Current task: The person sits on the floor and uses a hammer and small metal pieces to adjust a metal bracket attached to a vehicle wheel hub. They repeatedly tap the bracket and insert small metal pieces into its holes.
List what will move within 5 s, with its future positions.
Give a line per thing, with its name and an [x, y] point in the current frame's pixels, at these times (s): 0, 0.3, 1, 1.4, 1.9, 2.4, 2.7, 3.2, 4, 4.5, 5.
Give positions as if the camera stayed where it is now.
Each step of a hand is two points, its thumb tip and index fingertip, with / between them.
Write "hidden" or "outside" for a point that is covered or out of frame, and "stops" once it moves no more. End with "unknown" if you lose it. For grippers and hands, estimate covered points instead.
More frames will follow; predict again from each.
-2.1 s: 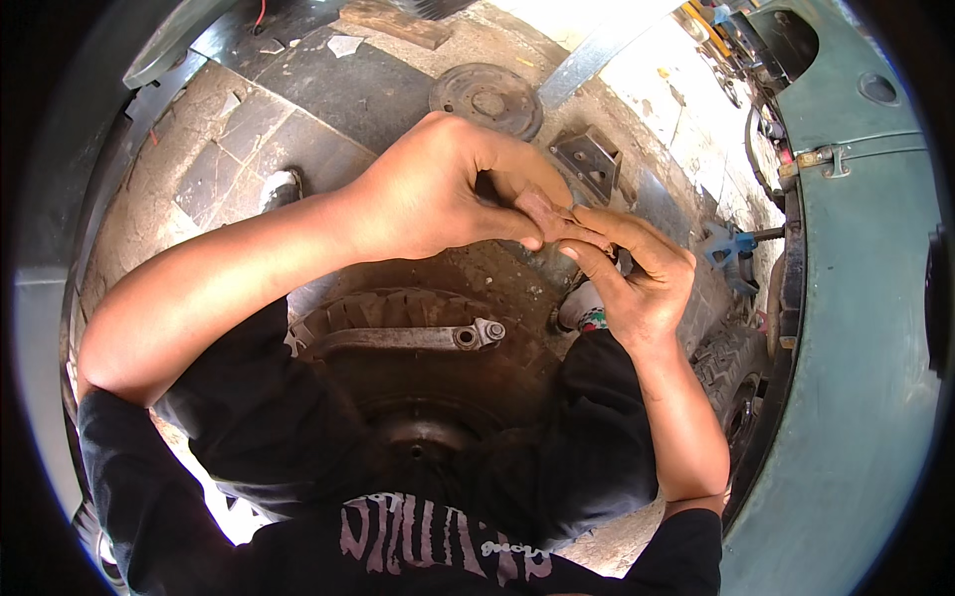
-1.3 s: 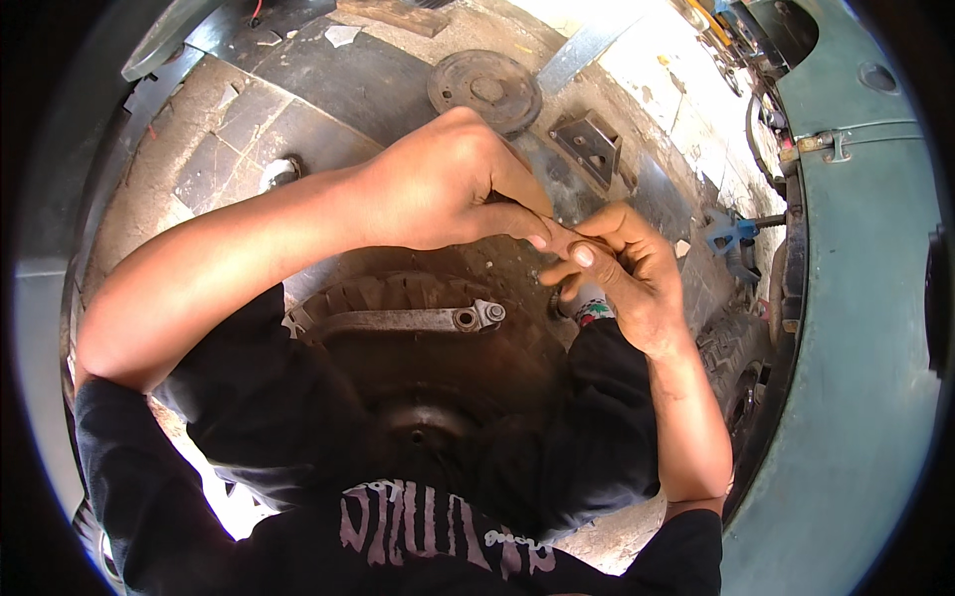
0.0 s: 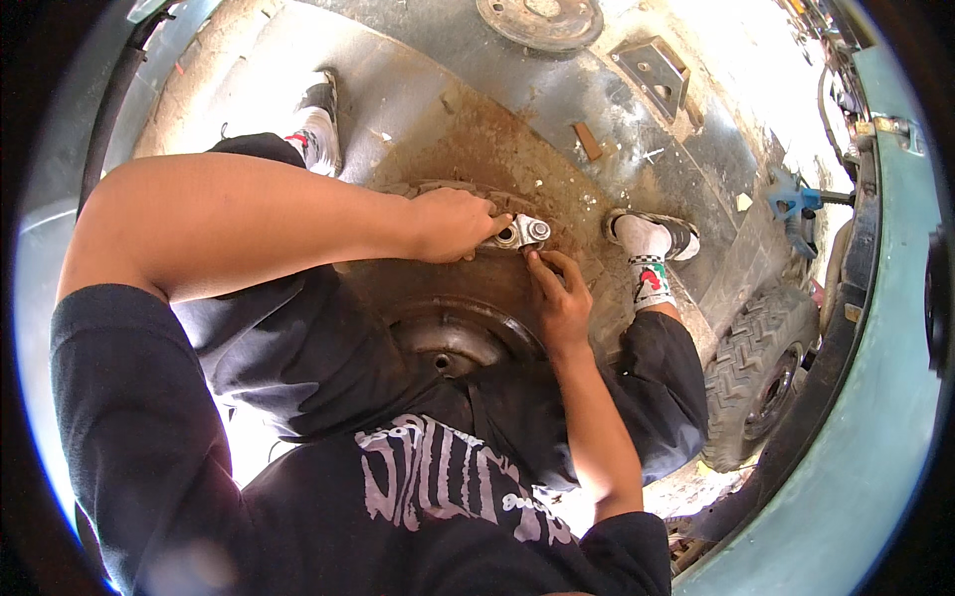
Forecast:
metal pedal lever arm: [498, 237] [506, 243] [483, 238] [485, 240] [484, 237] [485, 238] [480, 232] [485, 222] [477, 197] [485, 199] [486, 201]
folded brown sandpaper piece: [530, 250] [526, 255] [522, 251] [522, 252] [521, 248] [521, 248] [562, 248] [578, 229] [579, 213] [576, 216] [542, 241]
left hand: [468, 256]/[504, 217] [468, 258]/[507, 221] [473, 260]/[511, 215] [473, 260]/[512, 217] [474, 258]/[514, 217] [476, 256]/[515, 213] [475, 249]/[515, 207] [474, 238]/[510, 205] [502, 230]/[503, 192] [495, 225]/[507, 194] [500, 228]/[512, 194]
right hand: [540, 277]/[534, 253] [546, 282]/[531, 253] [537, 279]/[526, 254] [539, 279]/[525, 250] [541, 283]/[528, 255] [536, 277]/[520, 245] [577, 262]/[574, 241] [593, 241]/[592, 223] [592, 228]/[589, 212] [590, 230]/[586, 217] [553, 255]/[555, 237]

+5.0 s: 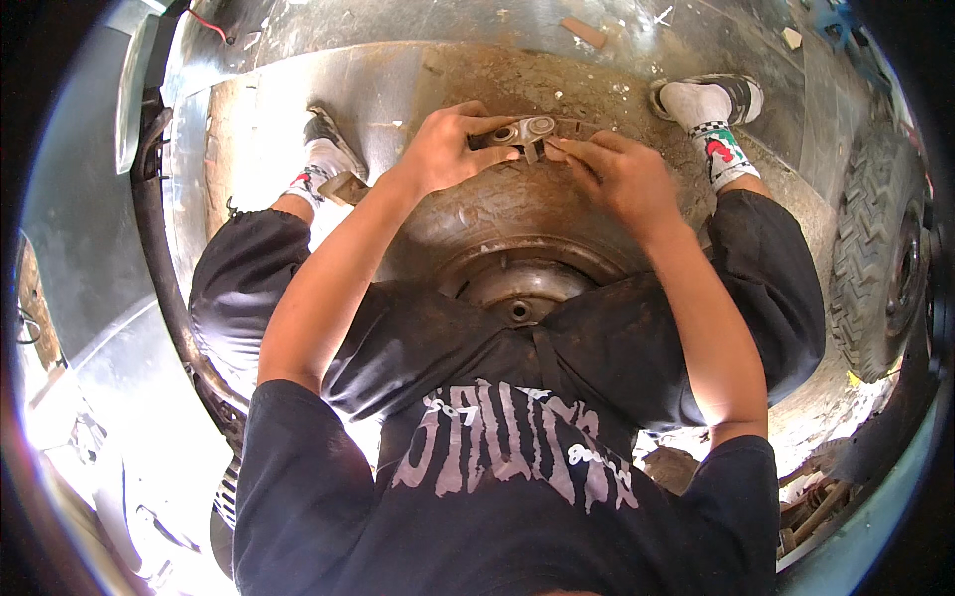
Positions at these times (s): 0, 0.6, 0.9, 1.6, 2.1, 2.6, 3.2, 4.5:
metal pedal lever arm: [492, 137] [492, 137] [495, 144] [498, 143] [498, 147] [502, 145] [485, 134] [466, 129]
folded brown sandpaper piece: [554, 150] [544, 149] [546, 155] [548, 152] [548, 160] [592, 129] [596, 105] [590, 95]
left hand: [513, 156]/[511, 118] [516, 157]/[512, 121] [519, 162]/[517, 122] [519, 158]/[522, 117] [518, 165]/[520, 124] [522, 158]/[517, 121] [497, 143]/[499, 108] [489, 148]/[462, 108]
right hand: [574, 160]/[566, 140] [558, 166]/[547, 154] [568, 175]/[549, 157] [565, 169]/[554, 157] [574, 173]/[554, 160] [609, 136]/[602, 117] [605, 112]/[597, 101] [600, 102]/[585, 89]

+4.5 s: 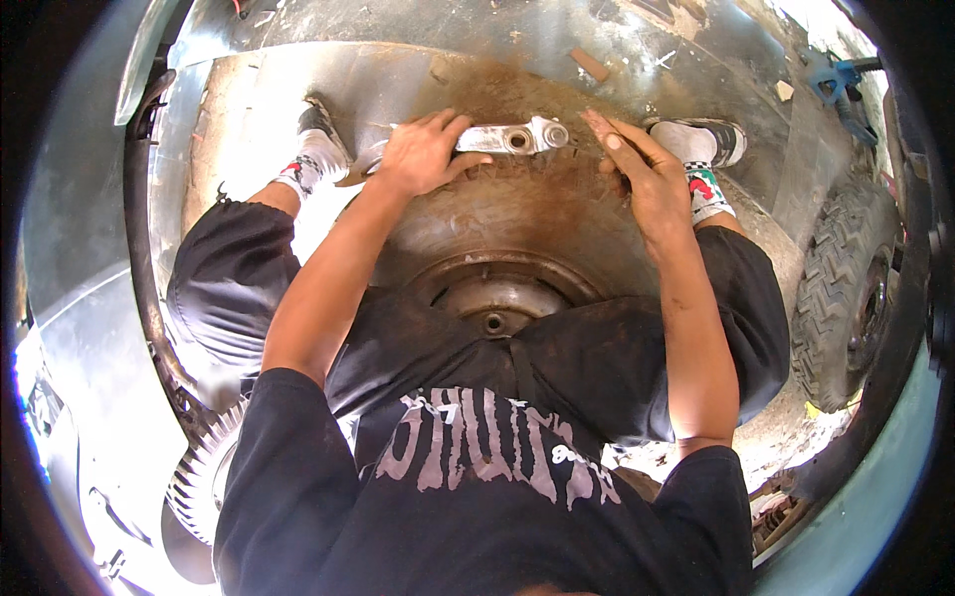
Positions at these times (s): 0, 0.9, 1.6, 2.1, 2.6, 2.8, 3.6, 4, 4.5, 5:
metal pedal lever arm: [469, 140] [464, 209] [460, 167] [450, 157] [454, 167] [435, 158] [451, 167] [480, 161] stops
folded brown sandpaper piece: [598, 125] [575, 138] [508, 190] [504, 192] [465, 237] [507, 195] [482, 233] stops
left hand: [488, 162]/[468, 119] [440, 226]/[440, 211] [476, 187]/[448, 159] [476, 171]/[430, 110] [446, 118]/[407, 118] [412, 79]/[407, 86] [447, 71]/[453, 90] [508, 76]/[489, 104] [500, 74]/[480, 107] [516, 78]/[483, 100]
right hand: [608, 133]/[594, 119] [586, 147]/[568, 134] [531, 199]/[523, 175] [526, 202]/[516, 177] [491, 241]/[481, 218] [526, 204]/[516, 179] [498, 242]/[490, 230] [502, 245]/[493, 237] [499, 252]/[488, 238] [514, 245]/[488, 225]

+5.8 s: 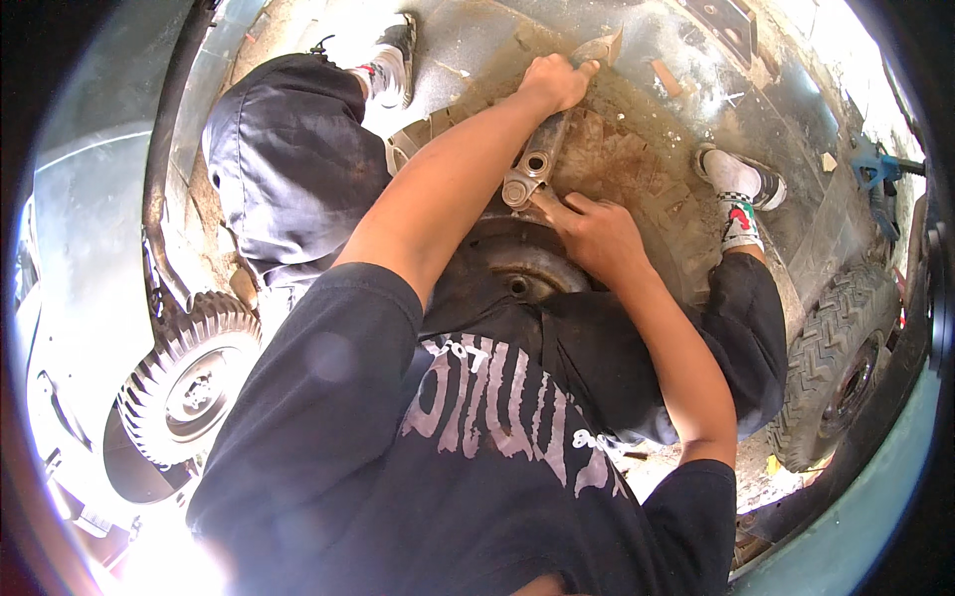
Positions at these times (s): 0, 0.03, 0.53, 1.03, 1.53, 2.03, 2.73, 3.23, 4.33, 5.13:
metal pedal lever arm: [551, 128] [545, 128] [545, 129] [547, 128] [546, 129] [547, 145] [597, 68] stops
folded brown sandpaper piece: [537, 195] [534, 196] [526, 189] [528, 192] [538, 188] [623, 140] [647, 154] [638, 158] [655, 122] [653, 140]
left hand: [597, 64]/[554, 75] [594, 64]/[551, 73] [602, 69]/[560, 71] [606, 69]/[563, 74] [608, 72]/[565, 71] [594, 93]/[561, 71] [639, 136]/[635, 126] [641, 129]/[618, 133] [649, 122]/[643, 105] [653, 138]/[652, 113]
right hand: [556, 222]/[542, 197] [558, 224]/[542, 196] [534, 207]/[528, 188] [530, 213]/[525, 190] [548, 197]/[550, 185] [638, 148]/[615, 139] [666, 147]/[628, 135] [656, 156]/[654, 140] [660, 159]/[675, 141] [646, 161]/[670, 134]

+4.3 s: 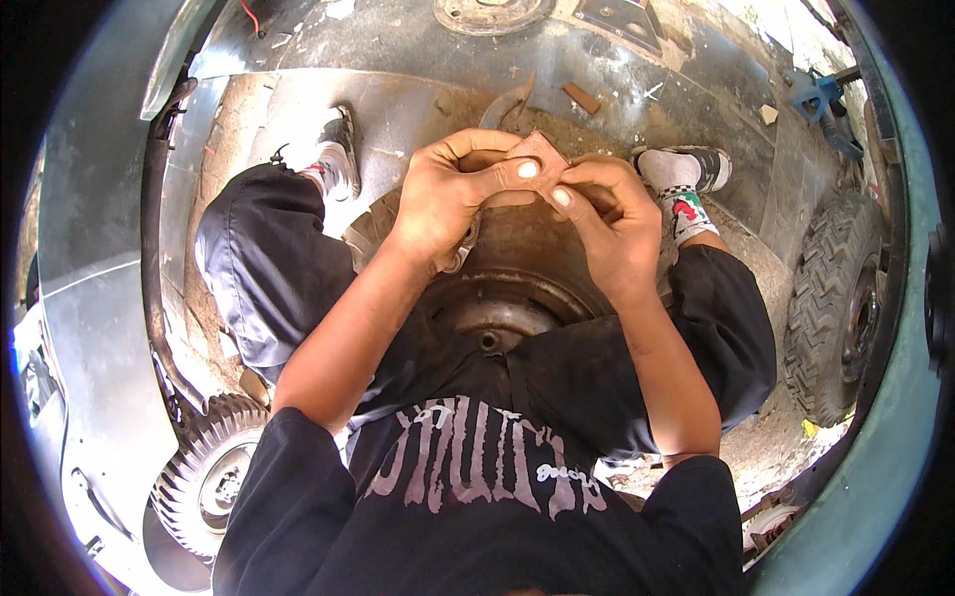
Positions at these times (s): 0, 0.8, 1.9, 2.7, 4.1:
metal pedal lever arm: [491, 122] [491, 122] [491, 122] [491, 122] [480, 205]
folded brown sandpaper piece: [540, 161] [544, 178] [548, 185] [533, 189] [477, 242]
left hand: [530, 164]/[528, 148] [540, 178]/[538, 153] [532, 173]/[531, 175] [527, 184]/[529, 175] [498, 151]/[471, 133]
right hand: [553, 194]/[566, 170] [544, 200]/[561, 165] [554, 194]/[540, 185] [540, 204]/[545, 181] [491, 261]/[473, 247]

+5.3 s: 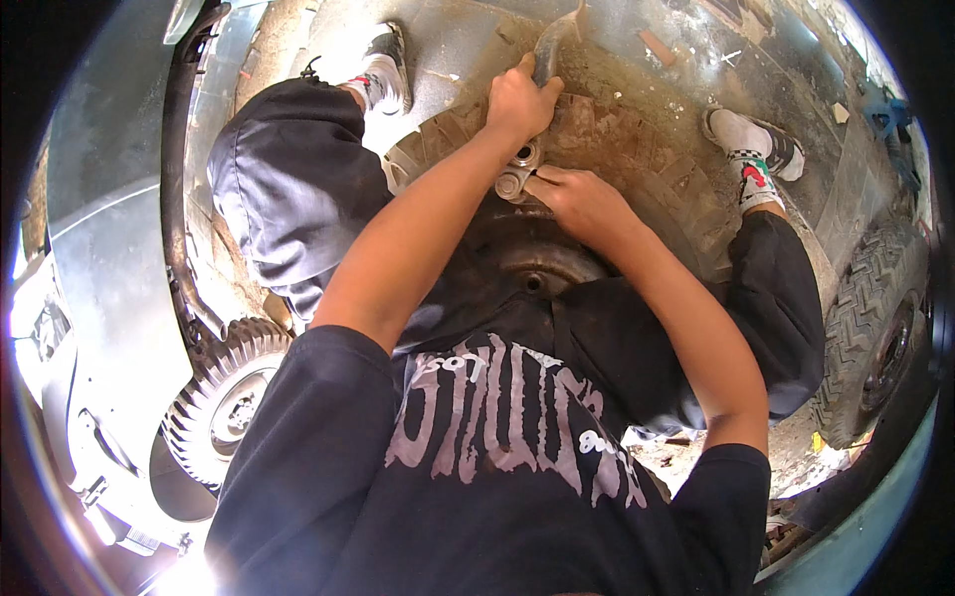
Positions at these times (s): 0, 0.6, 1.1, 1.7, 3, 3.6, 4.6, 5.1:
right hand: [556, 199]/[524, 181] [553, 191]/[523, 175] [559, 208]/[525, 186] [552, 197]/[520, 182] [533, 195]/[518, 186] [529, 195]/[512, 187] [535, 194]/[521, 186] [548, 192]/[531, 187]

